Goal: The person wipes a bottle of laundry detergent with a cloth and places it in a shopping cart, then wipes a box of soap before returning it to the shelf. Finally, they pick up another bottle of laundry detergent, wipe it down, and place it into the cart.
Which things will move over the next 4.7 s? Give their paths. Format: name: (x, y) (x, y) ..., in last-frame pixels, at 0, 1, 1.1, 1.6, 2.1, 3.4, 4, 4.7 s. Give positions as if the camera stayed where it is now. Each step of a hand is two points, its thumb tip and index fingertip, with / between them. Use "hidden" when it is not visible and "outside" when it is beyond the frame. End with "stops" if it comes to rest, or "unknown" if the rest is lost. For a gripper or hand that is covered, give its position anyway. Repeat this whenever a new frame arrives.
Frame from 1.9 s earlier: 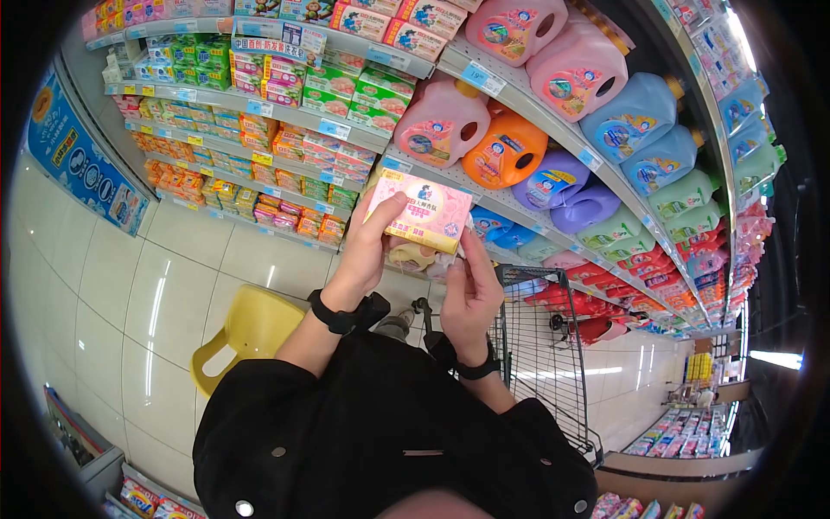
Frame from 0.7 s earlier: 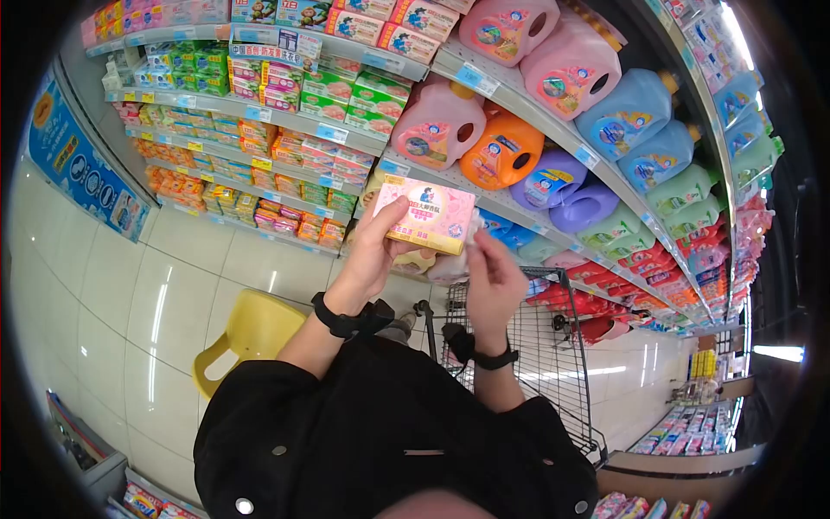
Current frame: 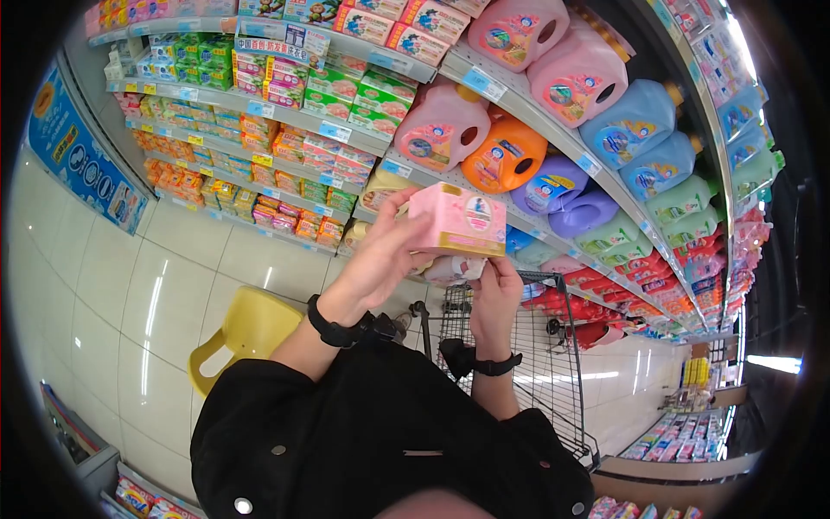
pink soap box: (458, 222) (426, 237) (431, 241) (427, 247) (420, 251) (419, 191) (489, 199) (526, 213)
small white cloth: hidden (472, 216) (466, 221) (464, 238) (459, 226) (451, 180) (517, 202) (539, 208)
left hand: (420, 213)/(424, 193) (428, 238)/(435, 197) (438, 247)/(435, 198) (438, 254)/(435, 206) (432, 264)/(429, 212) (430, 206)/(414, 160) (498, 198)/(479, 173) (540, 213)/(520, 186)
right hand: (484, 257)/(481, 242) (477, 237)/(480, 223) (466, 249)/(471, 236) (465, 260)/(469, 248) (461, 247)/(463, 236) (458, 204)/(458, 189) (519, 217)/(523, 205) (542, 208)/(540, 214)

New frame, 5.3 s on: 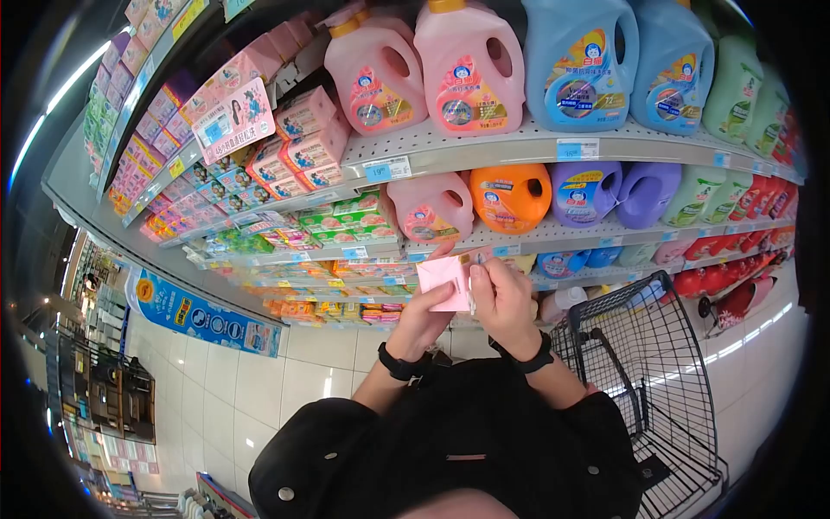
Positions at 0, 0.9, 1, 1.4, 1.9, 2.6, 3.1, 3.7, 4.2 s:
pink soap box: (444, 283) (472, 322) (474, 320) (470, 319) (468, 321) (473, 318) (474, 323) (484, 336) (473, 317)
small white cloth: (471, 283) (490, 311) (491, 309) (475, 313) (492, 324) (475, 314) (483, 342) (493, 319) (493, 292)
left hand: (450, 284)/(451, 244) (483, 353)/(462, 256) (483, 358)/(467, 255) (481, 359)/(467, 258) (476, 355)/(459, 261) (479, 357)/(471, 264) (485, 368)/(472, 267) (488, 375)/(474, 267) (482, 363)/(463, 263)
right hand: (474, 270)/(480, 277) (486, 285)/(492, 288) (486, 286)/(492, 288) (478, 313)/(481, 310) (484, 303)/(489, 306) (474, 311)/(482, 309) (472, 330)/(480, 326) (479, 306)/(485, 300) (494, 299)/(499, 300)

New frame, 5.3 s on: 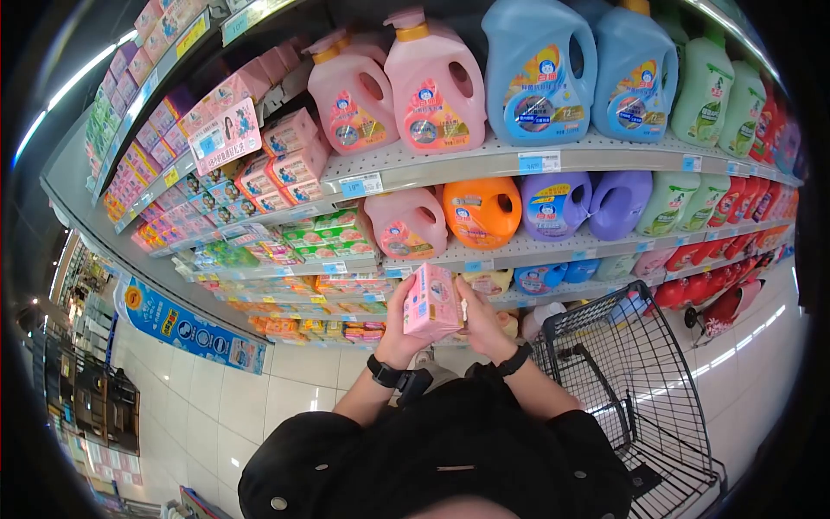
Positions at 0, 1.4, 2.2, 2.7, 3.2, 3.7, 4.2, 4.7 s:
pink soap box: (433, 304) (433, 301) (408, 305) (407, 309) (409, 312) (427, 305) (420, 307) (421, 309)
small white cloth: hidden (465, 296) (444, 316) (438, 324) (444, 319) (461, 305) (443, 317) (433, 318)
left hand: (411, 278)/(435, 272) (431, 278)/(427, 269) (403, 282)/(401, 273) (403, 286)/(397, 275) (405, 289)/(400, 278) (408, 291)/(427, 283) (409, 290)/(431, 285) (412, 290)/(431, 290)
right hand: (462, 279)/(444, 290) (445, 291)/(455, 289) (429, 307)/(440, 310) (422, 319)/(434, 320) (427, 312)/(436, 316) (445, 294)/(453, 305) (424, 308)/(434, 312) (423, 310)/(432, 314)

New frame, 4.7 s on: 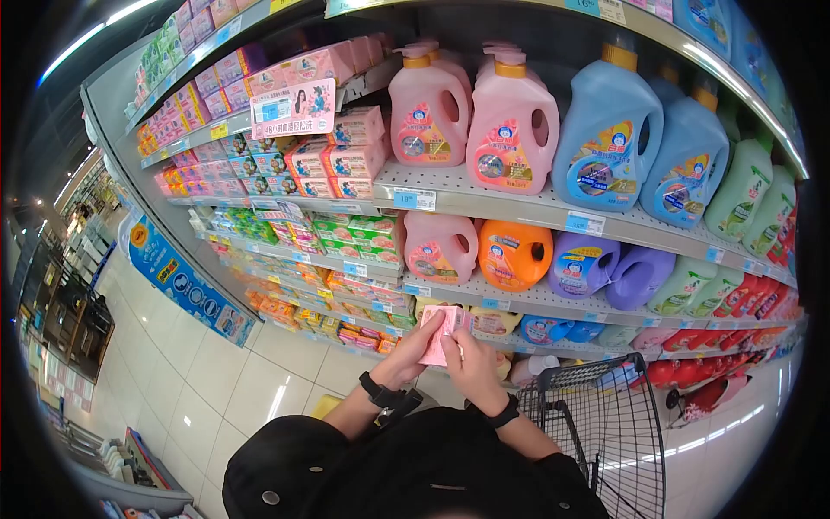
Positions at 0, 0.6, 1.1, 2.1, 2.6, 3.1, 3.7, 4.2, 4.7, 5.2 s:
pink soap box: (444, 333) (422, 304) (282, 79) (310, 35) stops
small white cloth: (458, 345) (457, 335) (463, 344) (463, 344) (449, 361) (445, 370) (444, 370) (554, 160) (547, 143) (515, 225)
pink pump detergent bottle: (512, 131) (512, 131) (512, 131) (512, 131) (512, 131) (512, 131) (512, 131) (505, 132) (512, 129) (511, 164)
left hand: (440, 314)/(457, 318) (409, 282)/(427, 281) (299, 100)/(261, 55) (337, 52)/(301, 22) (339, 77)/(307, 42) (380, 224)/(369, 203) (390, 420)/(386, 421) (384, 420)/(379, 424) (388, 415)/(385, 421) (389, 407)/(387, 410)
right hand: (451, 336)/(457, 342) (459, 333)/(461, 341) (468, 335)/(463, 340) (464, 335)/(460, 343) (448, 347)/(447, 356) (442, 358)/(442, 361) (442, 348)/(440, 354) (548, 140)/(562, 115) (540, 123)/(558, 105) (498, 182)/(497, 190)

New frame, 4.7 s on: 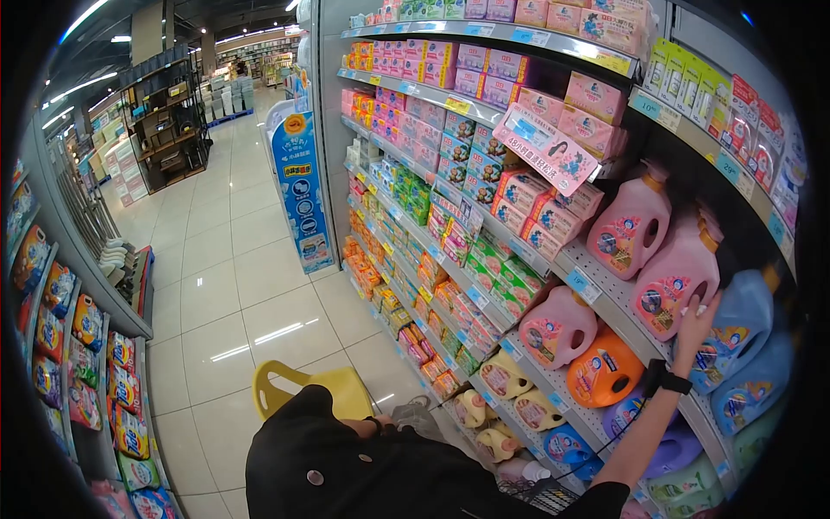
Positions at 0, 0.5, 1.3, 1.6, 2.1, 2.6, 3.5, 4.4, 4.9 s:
small white cloth: (694, 310) (644, 357) (521, 429) (521, 426) (501, 436) (513, 434) (533, 431) (519, 425) (524, 430)
pink pump detergent bottle: (676, 280) (671, 311) (503, 422) (508, 410) (496, 416) (492, 426) (504, 437) (495, 430) (498, 433)
left hand: (399, 425)/(390, 427) (406, 420)/(400, 421) (521, 400)/(528, 390) (515, 406)/(527, 374) (504, 416)/(522, 388) (494, 432)/(524, 401) (511, 444)/(533, 424) (502, 436)/(523, 418) (503, 439)/(525, 418)
right hand: (700, 292)/(717, 286) (665, 322)/(657, 327) (511, 418)/(500, 429) (508, 414)/(501, 425) (485, 432)/(485, 434) (551, 413)/(548, 404) (533, 432)/(537, 424) (524, 423)/(521, 419) (527, 428)/(526, 423)

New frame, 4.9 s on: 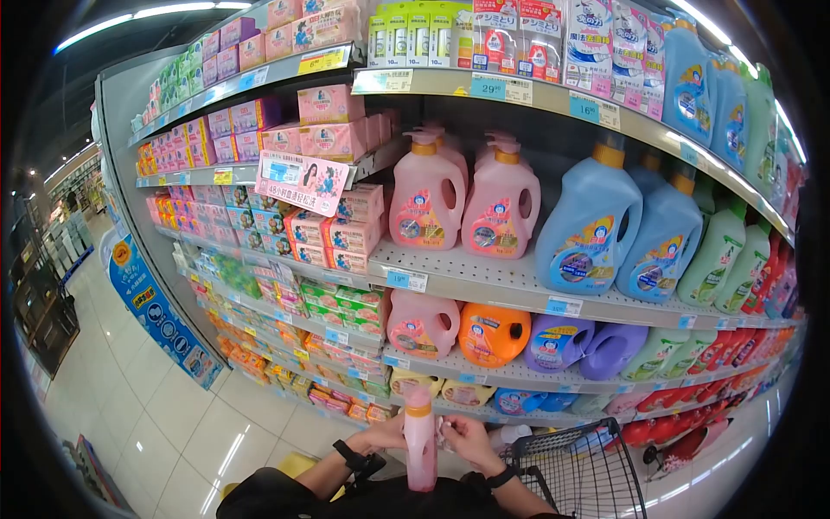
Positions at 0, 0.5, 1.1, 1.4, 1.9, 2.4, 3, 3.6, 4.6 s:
small white cloth: (442, 429) (430, 439) (426, 442) (433, 423) (423, 446) (423, 445) (441, 425) (451, 415) (460, 417)
pink pump detergent bottle: (420, 445) (412, 444) (414, 444) (414, 443) (406, 443) (398, 427) (401, 404) (400, 397) (421, 396)
left hand: (423, 451)/(433, 421) (412, 447)/(420, 426) (417, 440)/(424, 422) (416, 443)/(423, 423) (408, 439)/(414, 424) (405, 417)/(408, 402) (395, 383)/(406, 367) (381, 369)/(399, 357) (379, 360)/(402, 358)
right hand: (443, 426)/(440, 422) (430, 439)/(427, 434) (426, 427)/(425, 426) (442, 413)/(442, 412) (425, 449)/(422, 442) (423, 450)/(421, 443) (443, 424)/(448, 428) (455, 415)/(458, 426) (458, 415)/(462, 420)

